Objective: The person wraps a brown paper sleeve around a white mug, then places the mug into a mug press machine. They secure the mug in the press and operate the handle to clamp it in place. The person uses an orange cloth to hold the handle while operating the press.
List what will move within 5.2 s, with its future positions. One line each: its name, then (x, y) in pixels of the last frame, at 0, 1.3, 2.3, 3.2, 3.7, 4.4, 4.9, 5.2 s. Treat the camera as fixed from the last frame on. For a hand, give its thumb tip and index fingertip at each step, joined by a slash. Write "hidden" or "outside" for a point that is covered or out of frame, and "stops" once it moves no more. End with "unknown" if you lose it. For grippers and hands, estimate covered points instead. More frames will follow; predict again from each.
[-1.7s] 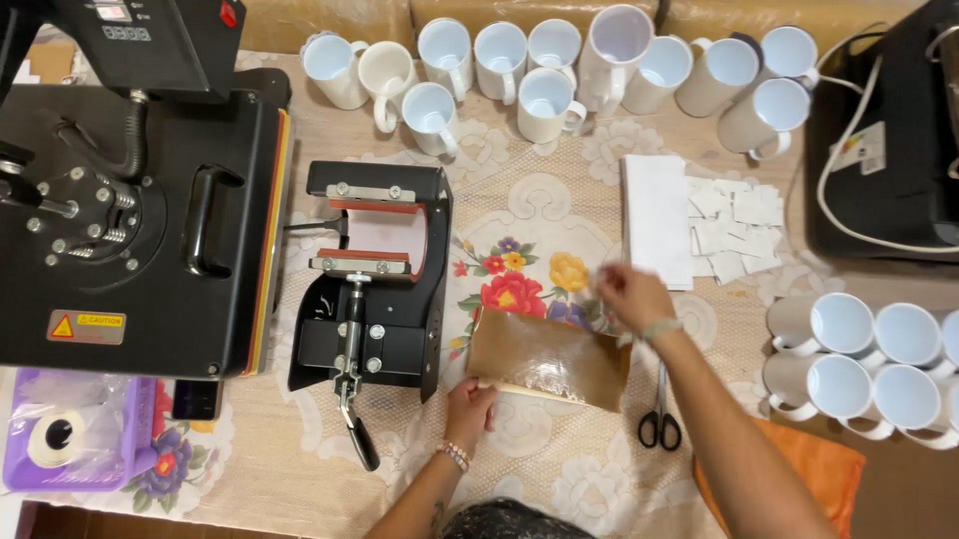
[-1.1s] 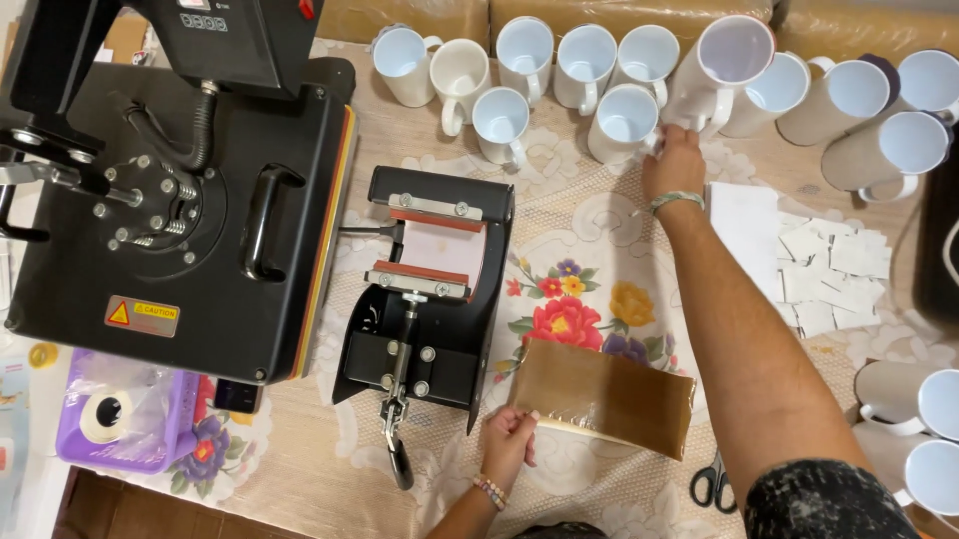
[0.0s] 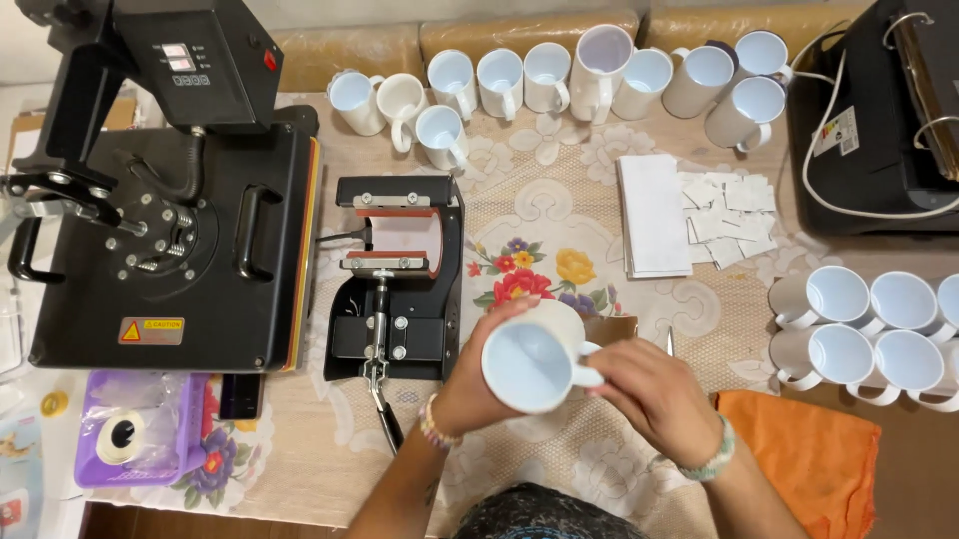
white ceramic mug: (535, 355) (598, 347) (597, 302) (576, 348) stops
dark brown wrapping sheet: (611, 331) (611, 331) (611, 331) (530, 342) (564, 345) (568, 355) (571, 361) (571, 366)
tan scorched wrapping sheet: (534, 374) (534, 374) (534, 374) (534, 374) (620, 341) (625, 347) (616, 350) (586, 398)
left hand: (551, 407)/(521, 304) (496, 471)/(488, 423) (573, 403)/(574, 368) (509, 346)/(492, 328) (550, 345)/(547, 344) (577, 362)/(539, 320) (587, 373)/(546, 316) (529, 344)/(495, 311)
right hand: (589, 393)/(579, 370) (636, 349)/(632, 356) (623, 326)/(613, 333) (598, 349)/(597, 359) (598, 347)/(596, 361) (602, 348)/(600, 364) (580, 355)/(602, 369) (589, 359)/(609, 372)

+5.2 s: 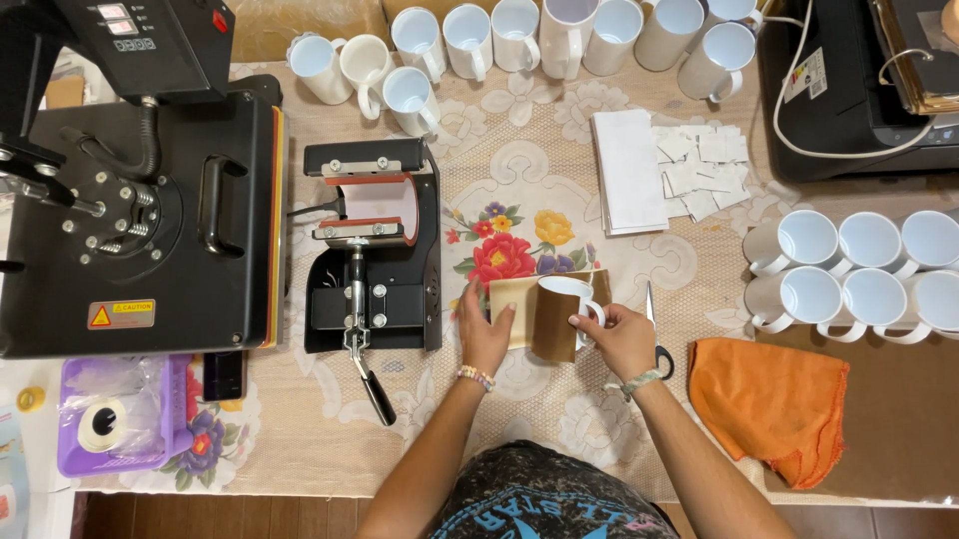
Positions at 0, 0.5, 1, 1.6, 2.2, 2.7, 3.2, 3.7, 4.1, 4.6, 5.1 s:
white ceramic mug: (559, 313) (550, 327) (540, 362) (543, 388) (532, 392) (525, 380) (528, 370) (522, 355) (556, 336) (567, 339) (565, 334)
dark brown wrapping sheet: (554, 325) (544, 363) (530, 410) (497, 414) (510, 443) (522, 435) (558, 348) (541, 343) (561, 326) stops
left hand: (514, 309)/(477, 278) (556, 390)/(497, 281) (552, 427)/(488, 302) (535, 456)/(524, 331) (545, 460)/(518, 329) (547, 438)/(502, 322) (556, 418)/(502, 316) (530, 408)/(502, 302) (541, 385)/(526, 351) (537, 361)/(524, 360) (539, 366)/(500, 318)
right hand: (573, 320)/(593, 331) (582, 360)/(607, 360) (577, 402)/(589, 377) (588, 417)/(596, 389) (580, 418)/(597, 405) (580, 397)/(591, 382) (576, 399)/(585, 384) (552, 405)/(566, 384) (584, 375)/(587, 377) (584, 376)/(585, 371) (585, 368)/(587, 356)

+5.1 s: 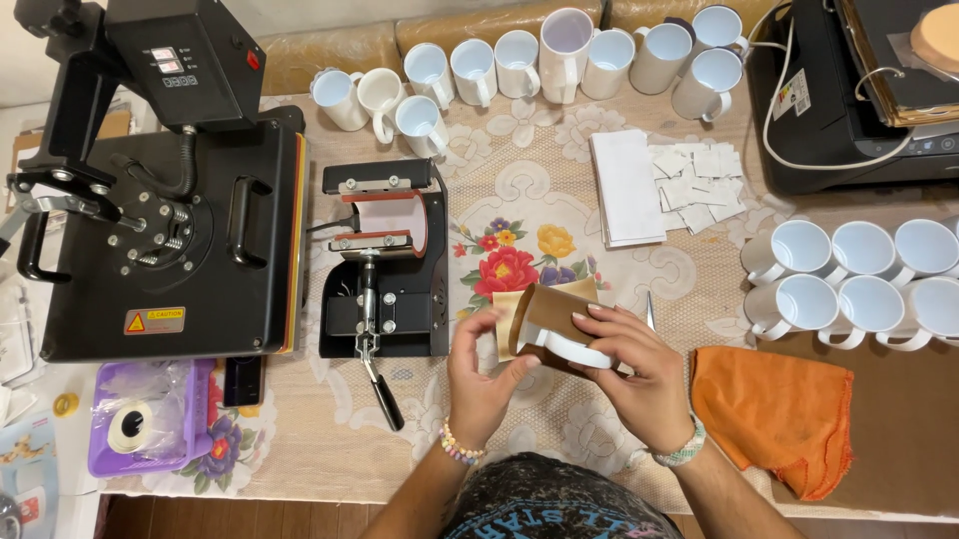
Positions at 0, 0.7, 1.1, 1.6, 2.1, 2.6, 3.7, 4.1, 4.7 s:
white ceramic mug: (559, 328) (522, 338) (523, 349) (531, 343) (535, 337) (562, 347) (562, 336) (578, 341) (547, 332)
dark brown wrapping sheet: (559, 317) (509, 345) (508, 355) (522, 353) (531, 352) (562, 335) (562, 327) (572, 347) (549, 347)
left hand: (535, 357)/(499, 314) (504, 356)/(528, 320) (499, 366)/(522, 327) (539, 366)/(506, 287) (549, 371)/(503, 288) (544, 395)/(571, 343) (553, 360)/(559, 357) (572, 392)/(502, 273) (552, 368)/(546, 305)
right hand: (578, 359)/(580, 348) (597, 410)/(583, 311) (542, 416)/(552, 380) (554, 385)/(566, 369) (563, 376)/(580, 368) (580, 390)/(586, 388) (583, 363)/(574, 336) (587, 349)/(599, 319) (574, 350)/(578, 314)

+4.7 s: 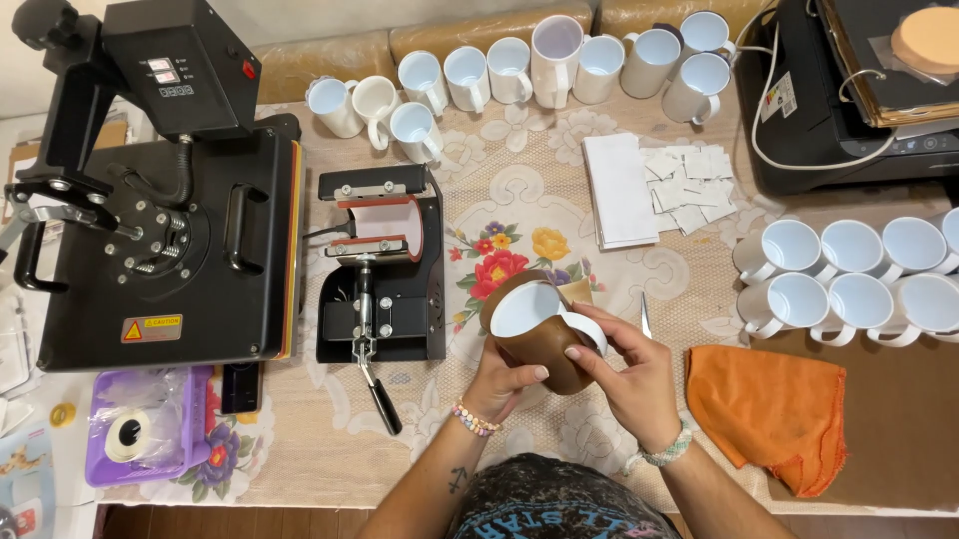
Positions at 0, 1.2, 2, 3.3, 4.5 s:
white ceramic mug: (542, 332) (536, 327) (536, 314) (538, 328) (527, 399)
dark brown wrapping sheet: (545, 347) (524, 332) (539, 335) (562, 337) (580, 415)
tan scorched wrapping sheet: (571, 295) (571, 295) (571, 295) (532, 338) (550, 365)
left hand: (548, 368)/(541, 306) (509, 331)/(542, 302) (564, 362)/(513, 271) (535, 351)/(519, 301) (526, 440)/(503, 347)
right hand: (570, 350)/(573, 314) (566, 373)/(570, 354) (571, 345)/(587, 322) (561, 345)/(572, 333) (596, 417)/(600, 412)

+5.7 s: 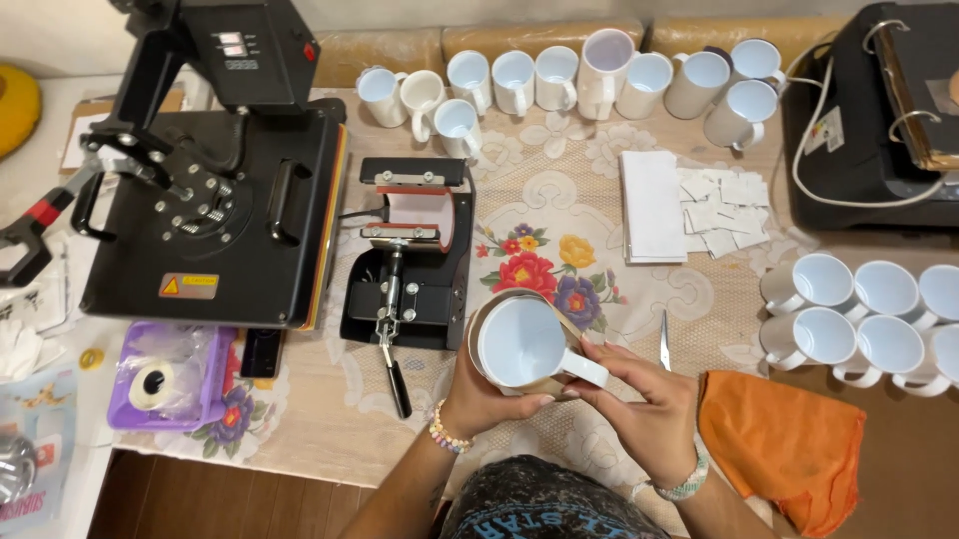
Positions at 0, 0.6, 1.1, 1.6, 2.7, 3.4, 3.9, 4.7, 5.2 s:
white ceramic mug: (523, 346) (552, 357) (557, 341) (531, 337) (494, 233) (474, 224) (432, 211) (421, 211) (417, 213)
dark brown wrapping sheet: (551, 388) (597, 369) (579, 410) (537, 404) (481, 216) (459, 212) (424, 208) (412, 210) (407, 213)
tan scorched wrapping sheet: (517, 382) (550, 359) (558, 344) (529, 338) (491, 244) (480, 238) (432, 218) (417, 220) (412, 220)
mug press lever with black grip: (399, 389) (399, 389) (399, 389) (399, 389) (418, 390) (421, 388) (423, 387) (435, 382) (443, 379)
left hand: (548, 394)/(516, 299) (550, 467)/(492, 336) (515, 402)/(508, 376) (478, 390)/(476, 368) (423, 415)/(410, 409) (425, 411)/(411, 407) (426, 412)/(412, 406) (405, 412)/(440, 402) (408, 416)/(448, 396)
right hand: (570, 390)/(586, 358) (585, 361)/(587, 357) (588, 363)/(574, 365) (563, 358)/(549, 359) (496, 238)/(513, 219) (476, 230)/(487, 214) (448, 216)/(450, 199) (431, 216)/(430, 199) (431, 215)/(431, 212)

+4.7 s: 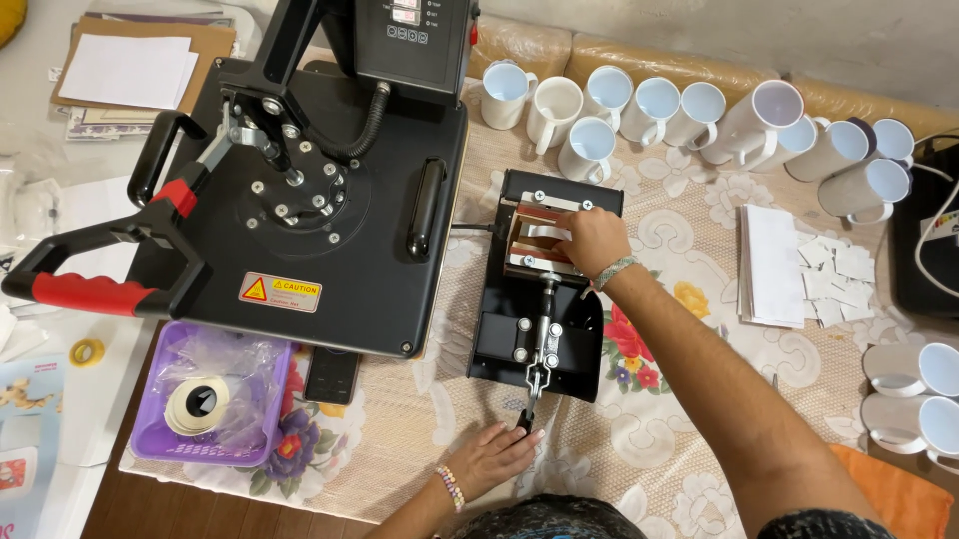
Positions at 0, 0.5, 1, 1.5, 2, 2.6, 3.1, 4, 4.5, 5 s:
mug press lever with black grip: (524, 424) (524, 417) (525, 480) (547, 439) (563, 277) (564, 273) (564, 273) (564, 273) (543, 255) (513, 245)
left hand: (484, 452)/(538, 450) (480, 454)/(536, 440) (562, 517)/(533, 490) (574, 418)/(560, 439) (584, 303)/(574, 332) (509, 172)/(502, 162) (459, 107)/(417, 43) (538, 341)/(543, 318) (572, 259)/(543, 233) (531, 235)/(522, 245)
right hand: (560, 246)/(559, 226) (560, 245)/(566, 243) (576, 234)/(562, 243) (596, 210)/(587, 190) (658, 278)/(654, 256) (659, 388)/(681, 355) (657, 387)/(681, 355) (652, 383)/(677, 355) (727, 398)/(757, 372) (801, 474)/(849, 452)

